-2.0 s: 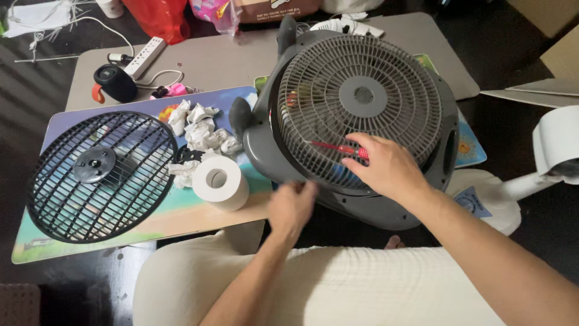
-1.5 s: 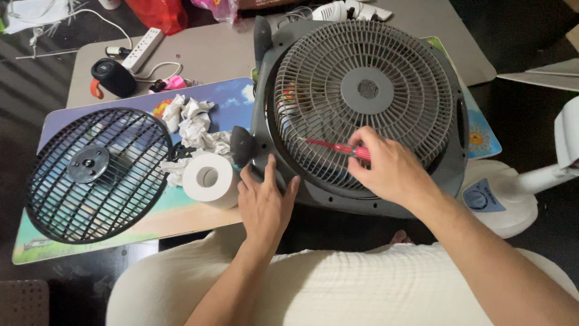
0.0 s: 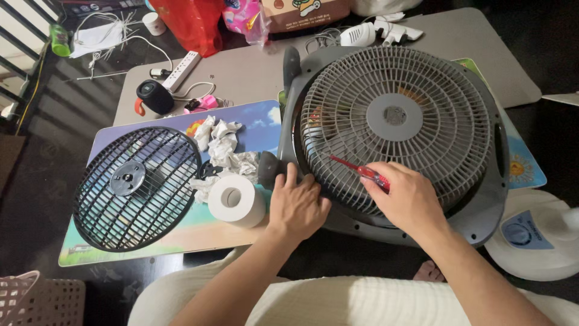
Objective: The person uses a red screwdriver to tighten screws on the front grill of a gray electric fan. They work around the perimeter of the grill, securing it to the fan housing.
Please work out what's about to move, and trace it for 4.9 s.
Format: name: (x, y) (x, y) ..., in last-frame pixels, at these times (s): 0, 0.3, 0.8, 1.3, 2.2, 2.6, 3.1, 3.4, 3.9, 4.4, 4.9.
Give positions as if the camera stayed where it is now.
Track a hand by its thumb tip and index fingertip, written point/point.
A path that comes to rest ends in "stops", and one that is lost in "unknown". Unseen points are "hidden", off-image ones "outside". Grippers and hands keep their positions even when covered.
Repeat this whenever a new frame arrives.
red screwdriver: (362, 170) (364, 172) (352, 177) (310, 177) (218, 152) (245, 145) (353, 162) (350, 173) (347, 186) (362, 174) (369, 161)
left hand: (326, 199)/(312, 189) (319, 197)/(310, 193) (303, 191)/(312, 178) (252, 166)/(256, 159) (204, 175)/(201, 175) (205, 155)/(200, 157) (304, 164)/(304, 158) (307, 183)/(307, 174) (319, 189)/(318, 185) (322, 191)/(320, 185) (318, 186)/(316, 178)
right hand: (363, 180)/(368, 169) (366, 181)/(371, 172) (360, 184)/(362, 174) (311, 186)/(316, 171) (218, 164)/(228, 152) (247, 158)/(253, 144) (354, 172)/(357, 157) (355, 185)/(356, 172) (352, 203)/(356, 179) (372, 188)/(377, 162) (359, 194)/(390, 170)

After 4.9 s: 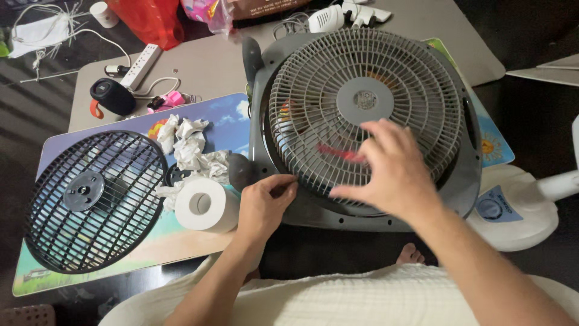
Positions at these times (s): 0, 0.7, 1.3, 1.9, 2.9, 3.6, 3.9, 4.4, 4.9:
red screwdriver: (344, 154) (454, 109) (468, 104) (324, 189) (318, 202) (319, 203) (316, 208) (310, 207) (318, 206)
left hand: (294, 185)/(292, 176) (285, 184)/(283, 175) (305, 193)/(304, 183) (311, 197)/(305, 188) (306, 202)/(307, 187) (295, 201)/(294, 195) (273, 200)/(282, 211) (257, 194)/(294, 187) (268, 199)/(303, 192)
right hand: (336, 190)/(366, 161) (435, 122)/(453, 99) (444, 116)/(459, 126) (336, 195)/(330, 182) (327, 207)/(332, 199) (327, 209)/(330, 198) (325, 212)/(327, 199) (324, 215)/(321, 200) (328, 211)/(328, 197)

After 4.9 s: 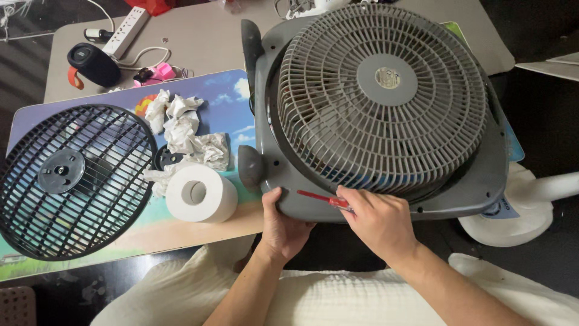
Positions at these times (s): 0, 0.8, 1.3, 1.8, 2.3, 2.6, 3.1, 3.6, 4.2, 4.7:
red screwdriver: (330, 200) (331, 192) (331, 191) (349, 184) (333, 187) (332, 189) (335, 194) (364, 176) (378, 187) (374, 187)
small metal screw: hidden (292, 182) (291, 180) (292, 180) (293, 179) (291, 184) hidden hidden (341, 188) (340, 186)
left hand: (275, 189)/(310, 182) (285, 197)/(315, 189) (285, 197)/(314, 188) (288, 194)/(318, 187) (289, 192)/(320, 185) (289, 191)/(319, 187) (289, 190)/(321, 189) (288, 189)/(318, 185) (285, 189)/(316, 180) (285, 188)/(316, 180)
right hand: (340, 206)/(342, 191) (350, 201)/(352, 194) (347, 203)/(351, 191) (352, 192)/(355, 179) (348, 197)/(357, 191) (348, 197)/(356, 191) (355, 202)/(347, 188) (365, 191)/(369, 179) (396, 201)/(385, 185) (390, 202)/(381, 188)

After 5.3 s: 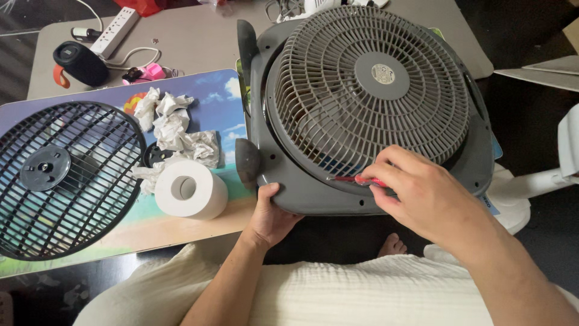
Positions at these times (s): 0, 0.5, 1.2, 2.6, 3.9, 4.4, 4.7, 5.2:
small metal screw: (328, 178) (331, 182) (332, 188) (333, 188) (331, 189) stops
right hand: (373, 194)/(364, 182) (370, 189)/(368, 179) (365, 190)/(364, 182) (361, 183)/(362, 173) (363, 187)/(365, 178) (362, 187)/(364, 180) (356, 188)/(358, 182) (350, 185)/(352, 164)

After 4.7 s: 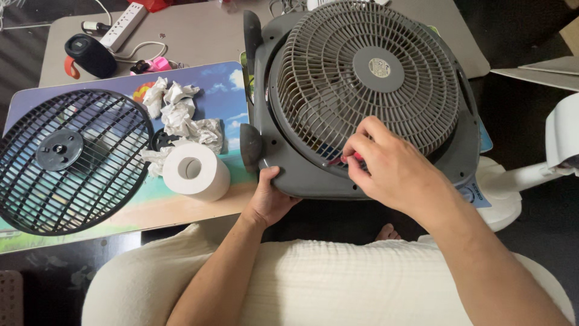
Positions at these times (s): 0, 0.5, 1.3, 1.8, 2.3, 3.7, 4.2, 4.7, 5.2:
red screwdriver: (347, 158) (344, 157) (329, 157) (339, 156) (339, 161) (332, 159) stops
right hand: (349, 162)/(351, 156) (343, 158)/(345, 139) (325, 156)/(320, 137) (335, 160)/(328, 142) (336, 164)/(324, 144) (332, 159)/(317, 133) (338, 162)/(323, 135) (331, 161)/(315, 139) (331, 162)/(320, 141)

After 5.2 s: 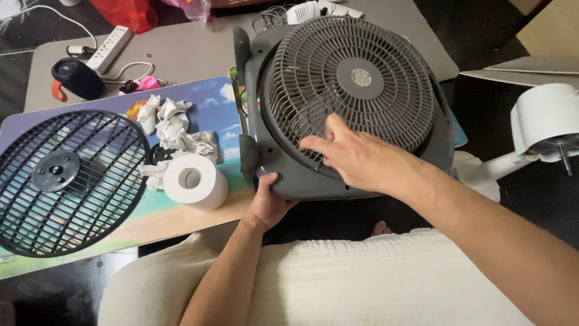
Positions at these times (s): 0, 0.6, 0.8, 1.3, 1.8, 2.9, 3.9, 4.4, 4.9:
red screwdriver: (324, 161) (334, 152) (330, 161) (329, 163) (324, 162) (364, 143) (408, 116) (413, 121) (392, 140)
gray electric box fan: (348, 107) (348, 107) (347, 108) (347, 107) (351, 110) (348, 109) (357, 101) (357, 100) (362, 100)
left hand: (274, 172)/(295, 168) (275, 173)/(294, 168) (274, 174)/(293, 167) (274, 172)/(293, 167) (279, 174)/(299, 170) (270, 154)/(250, 152) (290, 156)/(272, 141) (309, 192)/(293, 171) (316, 167)/(308, 147)
right hand: (325, 161)/(314, 143) (329, 157)/(344, 143) (332, 167)/(335, 146) (334, 164)/(345, 159) (328, 163)/(333, 153) (350, 165)/(375, 143) (406, 131)/(422, 120) (395, 141)/(423, 126) (393, 149)/(406, 144)

